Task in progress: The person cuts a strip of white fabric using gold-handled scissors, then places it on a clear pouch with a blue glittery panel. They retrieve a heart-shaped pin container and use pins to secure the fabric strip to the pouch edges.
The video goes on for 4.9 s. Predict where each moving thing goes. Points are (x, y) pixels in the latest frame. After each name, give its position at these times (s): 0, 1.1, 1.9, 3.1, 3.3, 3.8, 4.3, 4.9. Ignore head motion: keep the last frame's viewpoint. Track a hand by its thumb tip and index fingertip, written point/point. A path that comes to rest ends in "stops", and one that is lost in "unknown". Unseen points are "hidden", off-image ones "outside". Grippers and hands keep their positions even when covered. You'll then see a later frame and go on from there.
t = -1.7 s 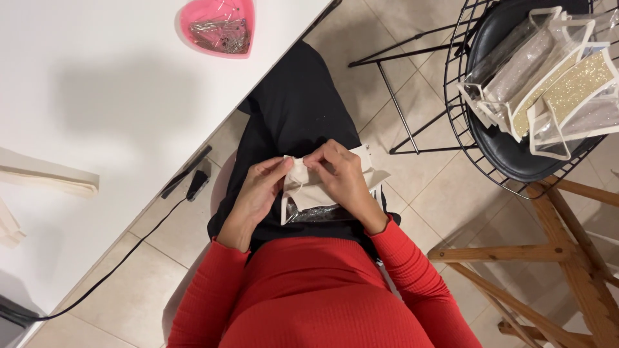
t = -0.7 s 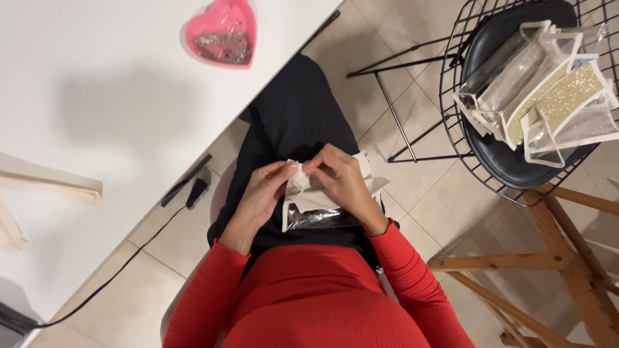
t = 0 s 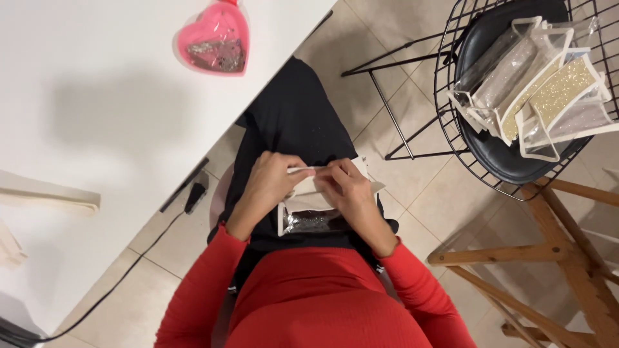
clear pouch with blue glitter panel and cream zipper strip: (317, 205) (326, 202) (326, 201) (324, 208) (325, 203) (334, 199) (339, 195) hidden
left hand: (311, 173)/(304, 171) (308, 186)/(304, 177) (307, 177)/(304, 175) (311, 180)/(303, 186) (309, 180)/(302, 182) (311, 179)/(304, 178) (318, 176)/(311, 178) (301, 151)/(301, 149)
right hand: (322, 182)/(323, 171) (232, 47)/(234, 39) (330, 131)/(329, 127) (325, 185)/(322, 177) (331, 172)/(328, 164) (239, 54)/(243, 49) (245, 42)/(249, 37) (247, 52)/(247, 48)

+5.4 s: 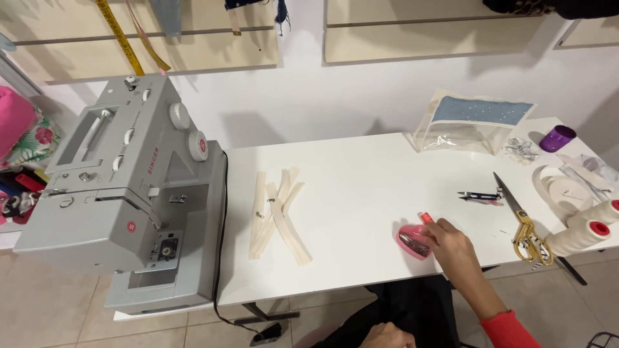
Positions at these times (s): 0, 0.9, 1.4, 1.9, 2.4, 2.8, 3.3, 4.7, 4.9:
left hand: outside outside outside outside outside outside (427, 345)/(424, 344) outside outside
right hand: (425, 237)/(425, 232) outside outside outside outside outside outside outside outside

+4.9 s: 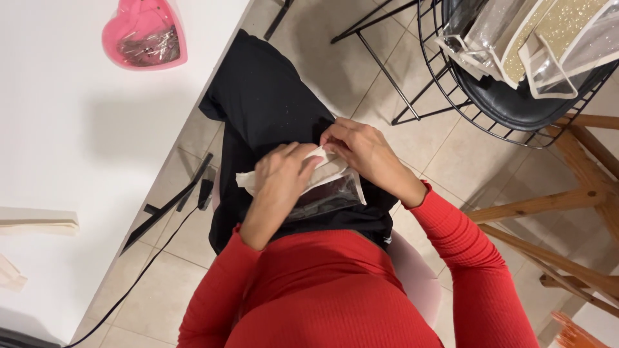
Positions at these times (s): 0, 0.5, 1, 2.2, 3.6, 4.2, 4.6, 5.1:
clear pouch with blue glitter panel and cream zipper strip: (324, 187) (309, 185) (310, 183) (310, 180) (307, 187) (308, 185) (311, 185) (306, 188)
left hand: (319, 157)/(312, 151) (306, 150)/(303, 146) (304, 151)/(303, 149) (304, 149)/(303, 148) (296, 152)/(296, 150) (300, 152)/(296, 149) stops
right hand: (329, 147)/(326, 141) (324, 139)/(324, 129) (168, 47)/(162, 40) (144, 36)/(143, 32) (268, 134)/(260, 128) (318, 151)/(308, 143) stops

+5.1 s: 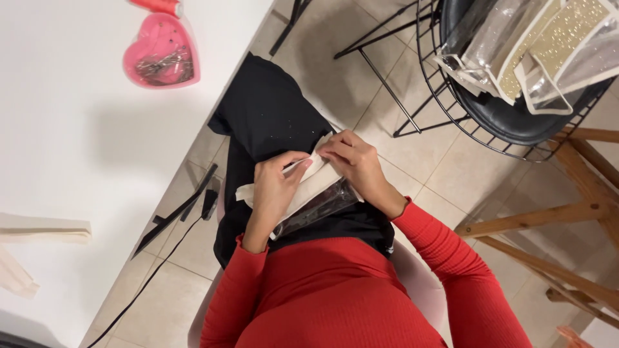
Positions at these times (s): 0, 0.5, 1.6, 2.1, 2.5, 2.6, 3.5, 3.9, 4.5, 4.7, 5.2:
clear pouch with blue glitter panel and cream zipper strip: (314, 191) (311, 195) (336, 195) (322, 189) (323, 187) (322, 186) (318, 185) (325, 193) (330, 191) (331, 190) (335, 192)
left hand: (309, 159)/(305, 155) (310, 158)/(309, 153) (341, 161)/(338, 155) (333, 146)/(330, 143) (331, 143)/(329, 141) (329, 143)/(327, 141) (321, 149)/(323, 144) (327, 149)/(322, 144) (330, 149)/(325, 145) (330, 151)/(326, 146) (331, 155)/(329, 150)
right hand: (323, 155)/(321, 149) (328, 155)/(323, 151) (355, 154)/(355, 151) (314, 93)/(313, 77) (188, 70)/(179, 51) (190, 72)/(180, 53) (287, 97)/(285, 95) (349, 142)/(348, 142) (349, 144)/(350, 145) (347, 145)/(349, 147) (342, 148)/(344, 149)

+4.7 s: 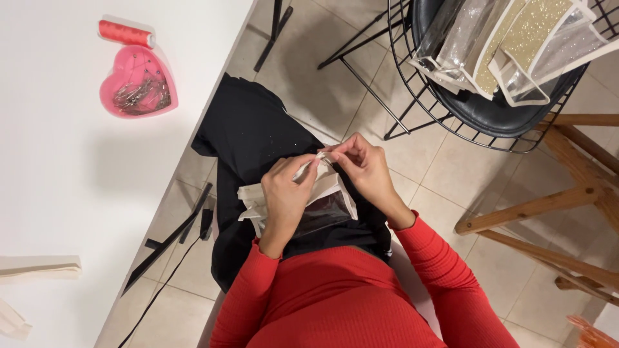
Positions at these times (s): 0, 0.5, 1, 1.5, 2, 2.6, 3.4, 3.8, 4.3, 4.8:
clear pouch with blue glitter panel and cream zipper strip: (322, 198) (326, 199) (323, 201) (321, 201) (295, 180) (280, 190) (294, 222) stops
left hand: (317, 160)/(313, 156) (319, 164)/(316, 159) (319, 163)/(314, 158) (315, 165)/(316, 160) (273, 156)/(268, 144) (261, 210)/(226, 186) (283, 253)/(274, 248) (262, 220)/(258, 199) (272, 230)/(283, 220) (269, 238)/(275, 227)
right hand: (334, 153)/(337, 154) (329, 157)/(332, 157) (330, 155)/(330, 153) (330, 157)/(331, 154) (326, 214)/(322, 205) (296, 213)/(298, 191) (305, 231)/(309, 224) (302, 236)/(303, 227) (302, 223)/(309, 215) (306, 228)/(312, 220)

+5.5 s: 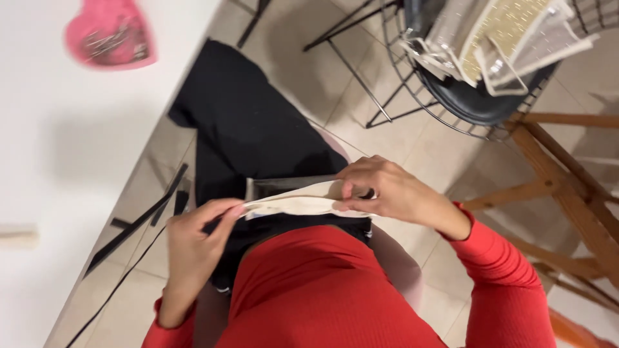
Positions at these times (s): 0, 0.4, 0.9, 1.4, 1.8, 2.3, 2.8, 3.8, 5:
clear pouch with blue glitter panel and cream zipper strip: (300, 198) (309, 192) (306, 192) (304, 192) (305, 186) (309, 189) (305, 193) (299, 197) (275, 195)
left hand: (243, 208)/(241, 202) (231, 199)/(230, 189) (233, 201)/(232, 193) (236, 198)/(235, 191) (229, 193)/(227, 186) (230, 197)/(228, 188) (226, 195)/(227, 184) (234, 188)/(237, 183) (259, 231)/(255, 224)
right hand: (338, 210)/(345, 197) (351, 205)/(347, 198) (357, 196)/(363, 189) (362, 178)/(368, 173) (390, 158)/(387, 163) (376, 178)/(384, 181) (377, 174)/(383, 178) (314, 144)/(307, 134) (289, 229)/(266, 213)

